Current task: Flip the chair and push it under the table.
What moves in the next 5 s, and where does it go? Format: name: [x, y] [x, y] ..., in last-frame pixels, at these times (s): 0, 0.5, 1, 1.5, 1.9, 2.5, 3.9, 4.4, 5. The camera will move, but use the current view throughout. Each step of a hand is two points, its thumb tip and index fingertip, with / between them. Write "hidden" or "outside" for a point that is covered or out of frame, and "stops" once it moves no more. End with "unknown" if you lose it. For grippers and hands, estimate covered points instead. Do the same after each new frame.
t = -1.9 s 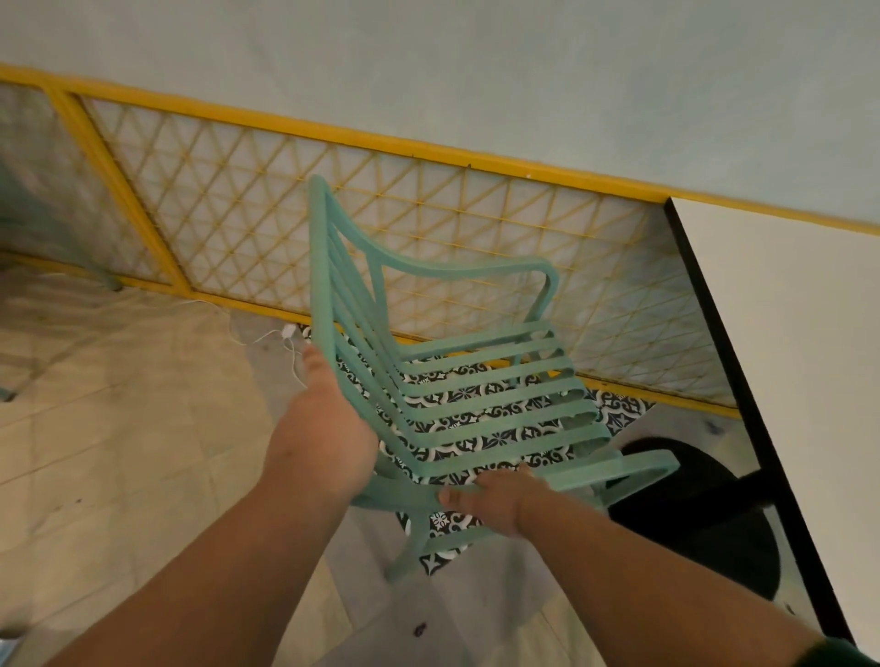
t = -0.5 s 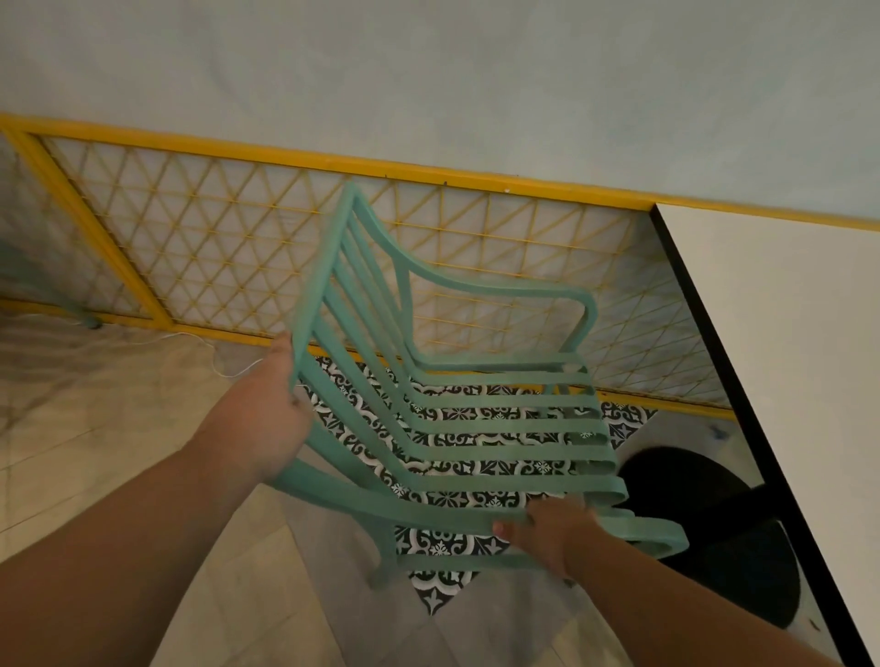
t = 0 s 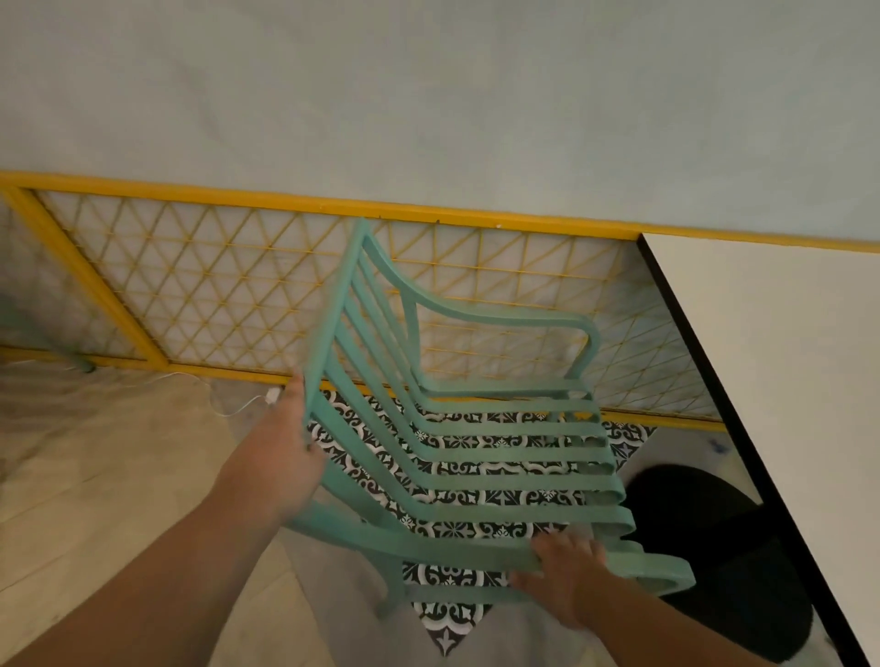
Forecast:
green slatted armchair: [451, 440] [441, 424] [441, 424] [441, 424] [441, 424] [441, 424] [488, 420] [513, 418] [549, 414]
left hand: [312, 438]/[304, 363] [305, 413]/[293, 367] [283, 246]/[297, 216] [278, 195]/[313, 189] [348, 225]/[382, 214] [360, 235]/[397, 234] [414, 266]/[395, 269] [442, 261]/[423, 262] [484, 253]/[462, 253]
right hand: [507, 568]/[535, 558] [651, 499]/[638, 501] [535, 337]/[558, 332] [420, 286]/[477, 329] [426, 363]/[477, 398] [343, 351]/[372, 404] [389, 346]/[360, 399] [424, 341]/[398, 393] [471, 323]/[446, 376]

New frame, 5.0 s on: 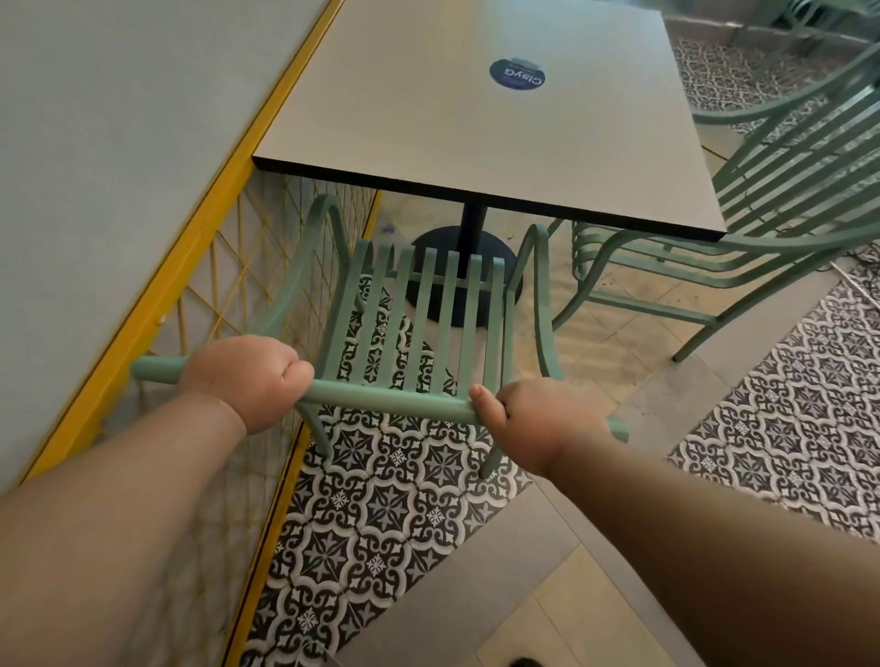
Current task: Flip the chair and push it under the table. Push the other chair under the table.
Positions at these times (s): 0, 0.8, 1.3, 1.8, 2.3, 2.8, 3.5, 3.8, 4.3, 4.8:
green slatted armchair: [417, 344] [414, 341] [642, 270] stops
left hand: [295, 350]/[275, 382] [285, 341]/[280, 369] [563, 323]/[559, 294] outside outside outside outside outside outside outside
right hand: [470, 385]/[509, 429] [461, 381]/[489, 412] [869, 482]/[832, 466] outside outside outside outside outside outside outside

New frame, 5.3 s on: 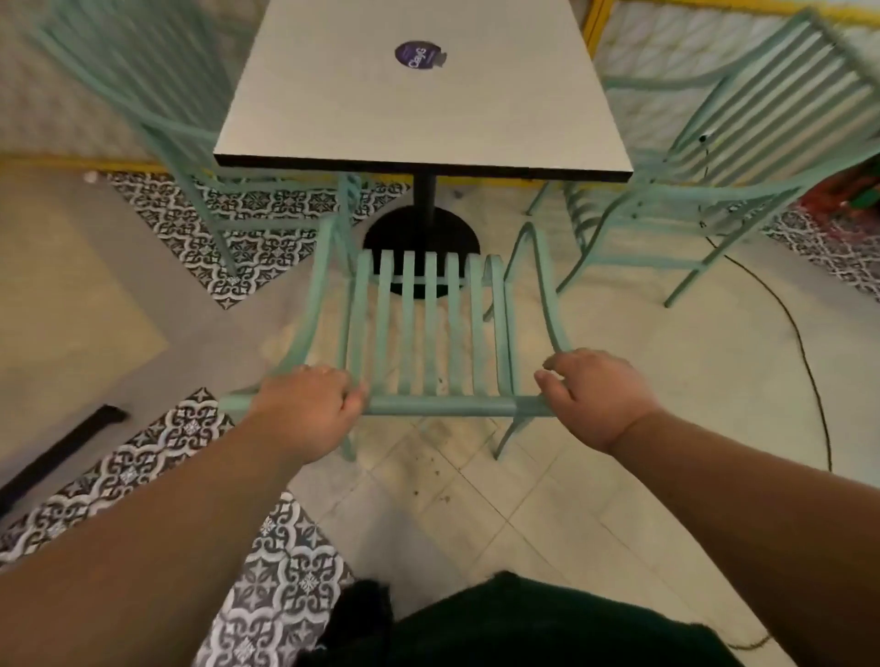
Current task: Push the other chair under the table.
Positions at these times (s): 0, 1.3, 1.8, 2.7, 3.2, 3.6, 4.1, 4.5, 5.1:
green slatted armchair: [426, 351] [422, 315] [418, 296] [417, 287] [415, 301] [455, 297] stops
left hand: [363, 381]/[346, 395] [360, 308]/[330, 336] [353, 274]/[324, 300] [360, 264]/[332, 291] [360, 267]/[343, 295] [545, 57]/[546, 47] [841, 51]/[833, 39] outside outside
right hand: [540, 370]/[546, 382] [515, 299]/[531, 330] [503, 272]/[518, 302] [500, 259]/[517, 287] [504, 252]/[507, 262] [727, 90]/[735, 90] outside outside outside

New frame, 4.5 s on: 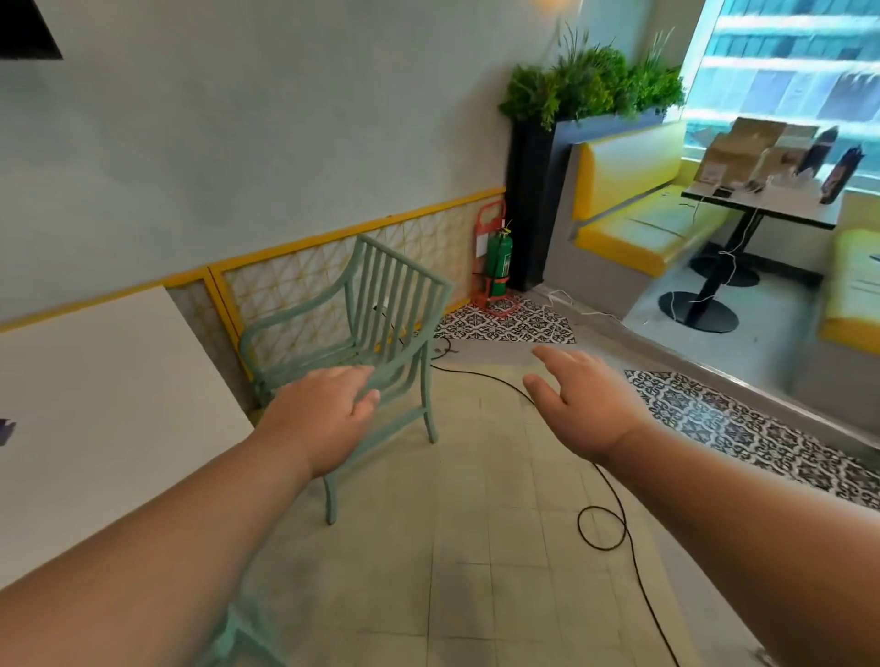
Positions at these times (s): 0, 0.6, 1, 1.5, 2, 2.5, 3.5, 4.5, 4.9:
green slatted armchair: [360, 351] [360, 351] [360, 351] [360, 351] [360, 351] [360, 351] [362, 349] [314, 363] [305, 365]
left hand: [373, 387]/[372, 360] [416, 264]/[411, 256] [448, 231]/[441, 227] [453, 225]/[437, 228] [417, 221]/[402, 223] [377, 225]/[359, 230] [417, 260]/[426, 277] [373, 270]/[382, 290] [363, 273]/[371, 294]
right hand: [528, 372]/[536, 346] [523, 262]/[528, 253] [528, 226]/[529, 220] [517, 199]/[512, 197] [471, 187]/[463, 183] [406, 196]/[394, 195] [386, 257]/[387, 255] [341, 265]/[347, 264] [331, 267]/[339, 264]

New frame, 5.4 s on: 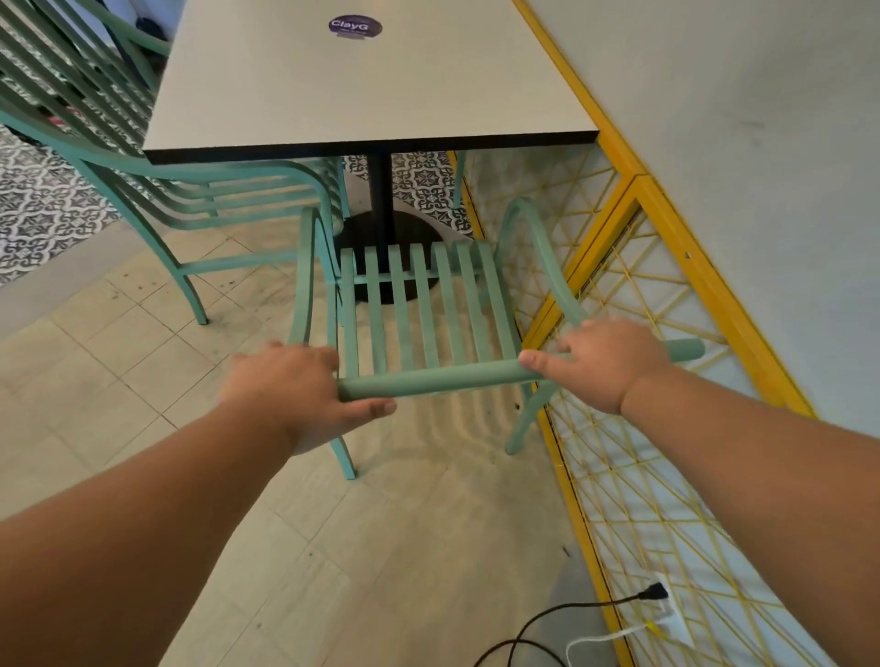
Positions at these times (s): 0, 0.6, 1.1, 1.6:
green slatted armchair: [424, 330] [420, 312] [420, 291] [416, 288]
left hand: [405, 408]/[334, 398] [404, 354]/[333, 361] [411, 307]/[344, 317] [413, 282]/[351, 306]
right hand: [520, 354]/[557, 356] [512, 307]/[567, 330] [509, 258]/[557, 285] [505, 242]/[554, 274]

